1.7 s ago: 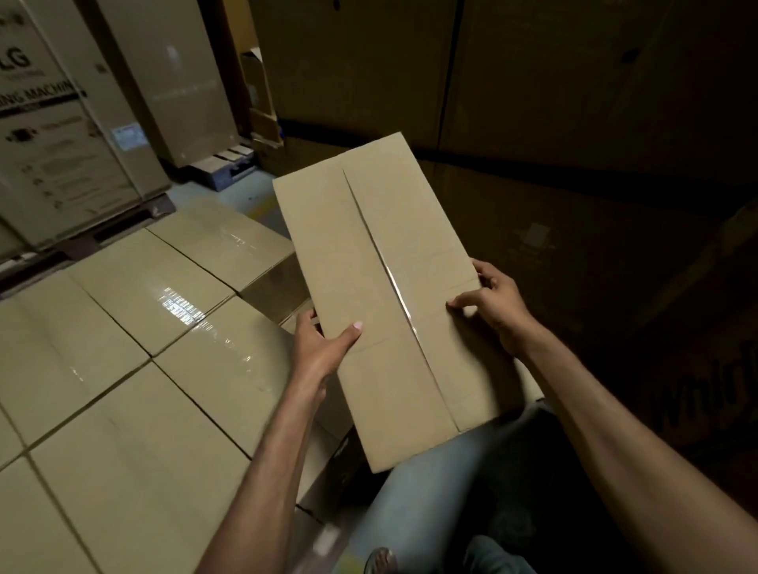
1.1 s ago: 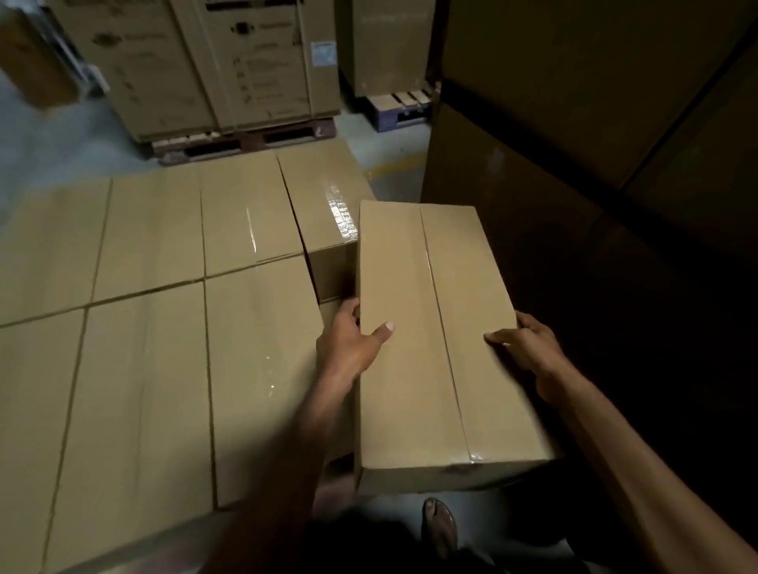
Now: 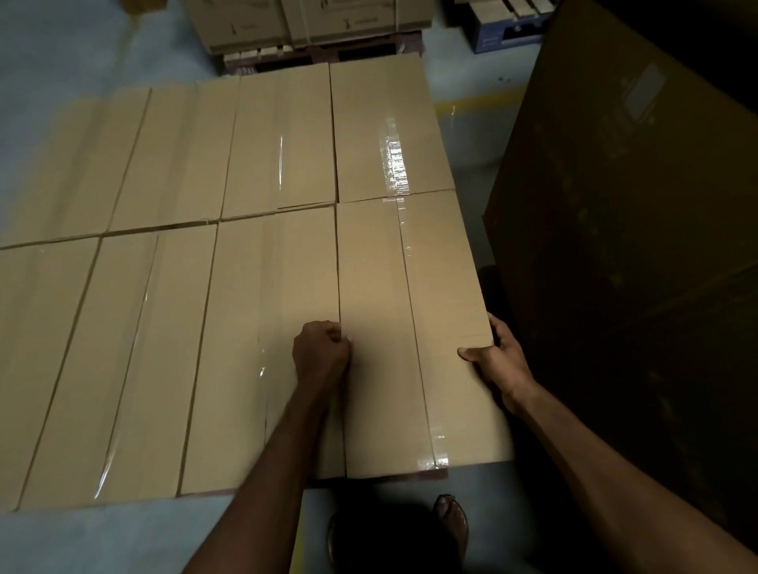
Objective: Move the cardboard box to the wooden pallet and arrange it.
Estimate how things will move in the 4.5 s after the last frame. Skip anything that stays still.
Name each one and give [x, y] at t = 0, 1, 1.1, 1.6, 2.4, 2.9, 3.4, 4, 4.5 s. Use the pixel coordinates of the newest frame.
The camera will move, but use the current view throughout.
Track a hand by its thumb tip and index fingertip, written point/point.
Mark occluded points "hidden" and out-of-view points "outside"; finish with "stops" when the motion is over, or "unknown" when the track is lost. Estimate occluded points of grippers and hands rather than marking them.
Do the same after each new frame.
left hand: [351, 342]/[346, 334] [352, 485]/[351, 415] [354, 488]/[351, 416] [347, 406]/[346, 408] [350, 421]/[346, 419] [345, 422]/[338, 405] [358, 495]/[346, 421] [355, 491]/[347, 426] [330, 440]/[316, 398]
right hand: [461, 358]/[478, 318] [456, 478]/[480, 383] [451, 475]/[481, 383] [440, 443]/[475, 363] [454, 458]/[477, 369] [447, 464]/[472, 369] [407, 484]/[404, 389] [411, 480]/[402, 390] [397, 445]/[395, 393]

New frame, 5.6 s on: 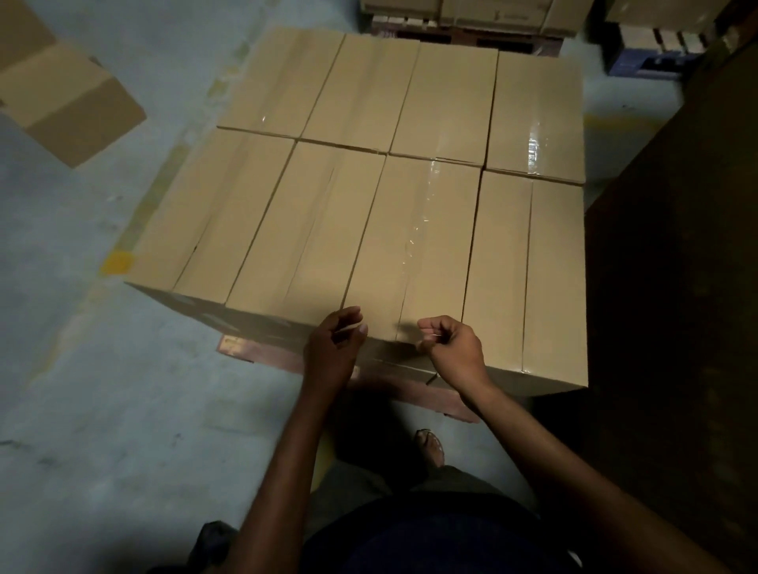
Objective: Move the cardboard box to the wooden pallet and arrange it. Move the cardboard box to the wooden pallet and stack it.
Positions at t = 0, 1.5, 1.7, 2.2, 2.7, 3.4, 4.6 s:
left hand: [359, 328]/[355, 310] outside outside outside outside outside outside
right hand: [420, 344]/[413, 325] outside outside outside outside outside outside

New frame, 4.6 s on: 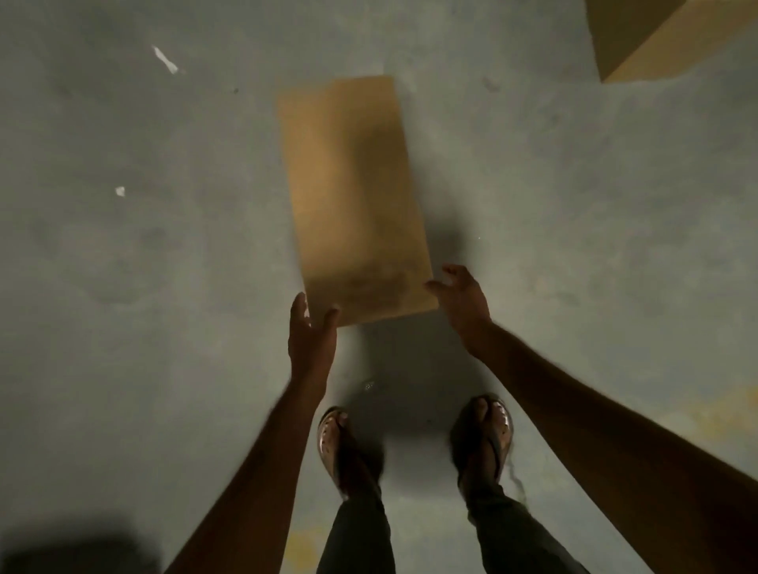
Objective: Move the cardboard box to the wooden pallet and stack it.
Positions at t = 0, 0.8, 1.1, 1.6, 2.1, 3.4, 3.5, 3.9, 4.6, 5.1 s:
taped brown cardboard box: [355, 201] [377, 219] [400, 206] [421, 209] [453, 223] hidden hidden hidden hidden hidden
left hand: [336, 303]/[303, 294] [281, 190]/[290, 203] [279, 236]/[289, 260] [354, 249]/[355, 281] [411, 216]/[388, 232] unknown
right hand: [422, 282]/[440, 268] [452, 172]/[459, 171] [485, 133]/[488, 121] [491, 175]/[495, 186] [509, 186]/[505, 188] unknown

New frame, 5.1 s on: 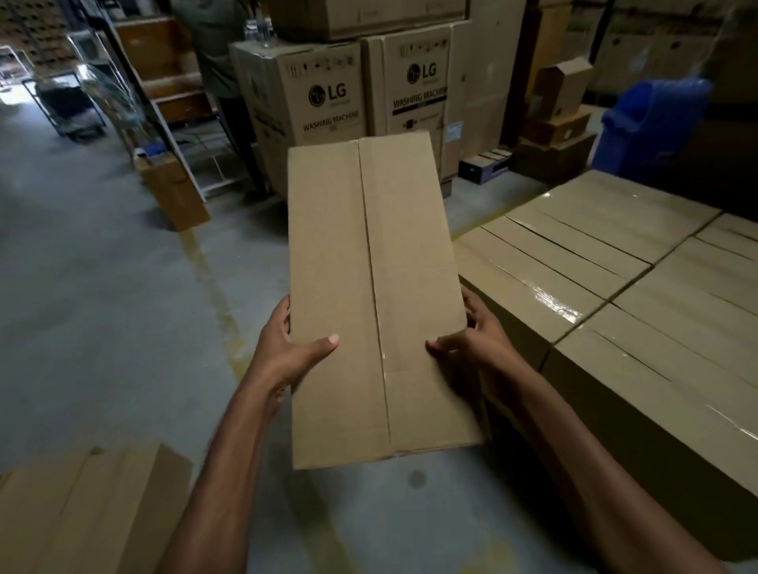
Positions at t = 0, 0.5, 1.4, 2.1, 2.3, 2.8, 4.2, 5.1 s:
taped brown cardboard box: [377, 298] [368, 204] [446, 137] [429, 135] [426, 129] [475, 111] [630, 109] [642, 128]
left hand: [339, 340]/[309, 292] [335, 213]/[319, 185] [420, 131]/[422, 112] [427, 99]/[429, 102] [428, 95]/[431, 97] [472, 92]/[480, 89] [630, 99]/[648, 97] [648, 118]/[666, 120]
right hand: [435, 345]/[450, 285] [395, 230]/[424, 198] [461, 151]/[483, 143] [447, 123]/[459, 130] [443, 115]/[457, 124] [472, 120]/[492, 119] [610, 114]/[629, 120] [621, 133]/[640, 135]

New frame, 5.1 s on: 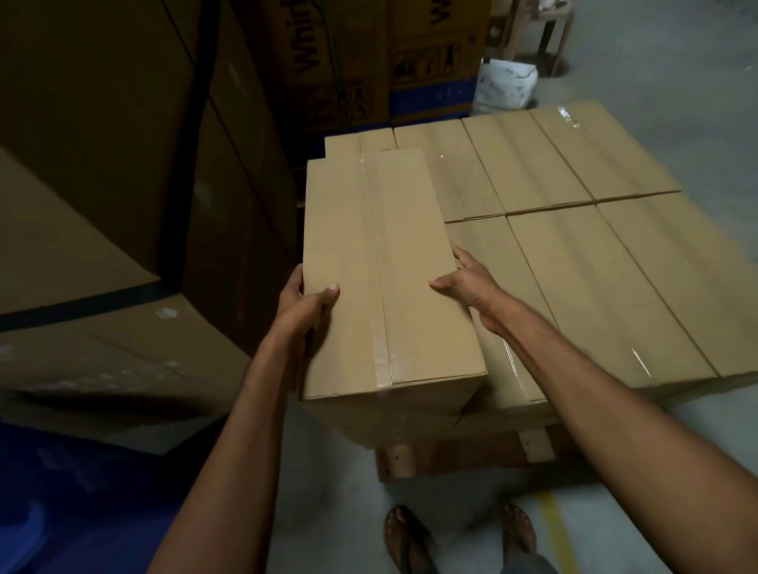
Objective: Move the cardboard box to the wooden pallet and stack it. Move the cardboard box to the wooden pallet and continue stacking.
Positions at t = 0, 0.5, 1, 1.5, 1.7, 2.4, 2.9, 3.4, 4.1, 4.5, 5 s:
taped brown cardboard box: [381, 278] [382, 280] [384, 283] [386, 299] [386, 299] [386, 299] [386, 299] hidden hidden hidden hidden
left hand: [337, 291]/[321, 266] [337, 290]/[314, 269] [340, 296]/[316, 274] [397, 360]/[373, 326] [452, 396]/[428, 359] outside outside outside outside outside outside
right hand: [437, 289]/[436, 249] [435, 288]/[433, 259] [437, 290]/[446, 264] [493, 353]/[490, 323] [550, 400]/[540, 369] outside outside outside outside outside outside

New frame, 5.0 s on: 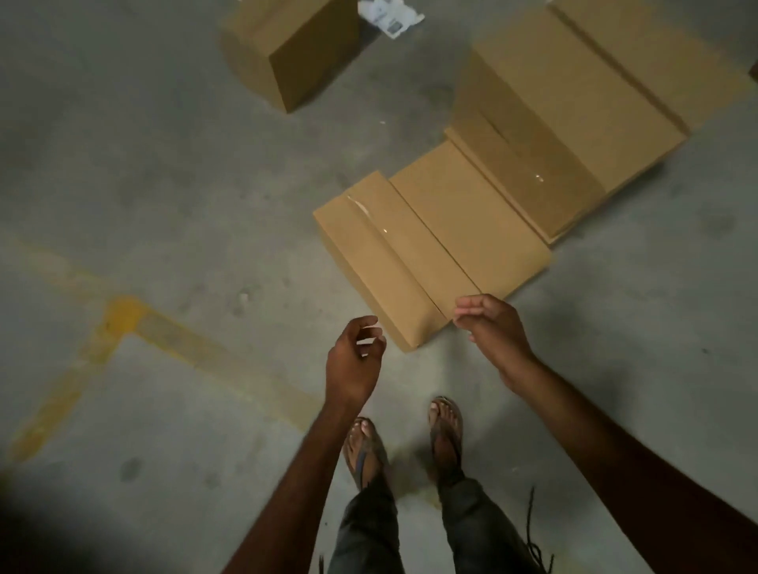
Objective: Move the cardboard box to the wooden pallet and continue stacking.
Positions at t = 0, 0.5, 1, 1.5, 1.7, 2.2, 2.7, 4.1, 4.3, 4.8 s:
taped brown cardboard box: [394, 258] [394, 258] [374, 268] [371, 274] [371, 292] [335, 321] [140, 529] hidden hidden hidden
left hand: [379, 335]/[377, 319] [397, 301]/[383, 282] [375, 323]/[359, 303] [342, 289]/[335, 293] [323, 272]/[312, 284] [218, 346]/[201, 338] unknown
right hand: [451, 317]/[450, 304] [435, 290]/[430, 279] [411, 272]/[425, 251] [396, 266]/[403, 244] [389, 261]/[399, 245] [350, 306]/[364, 259] outside unknown

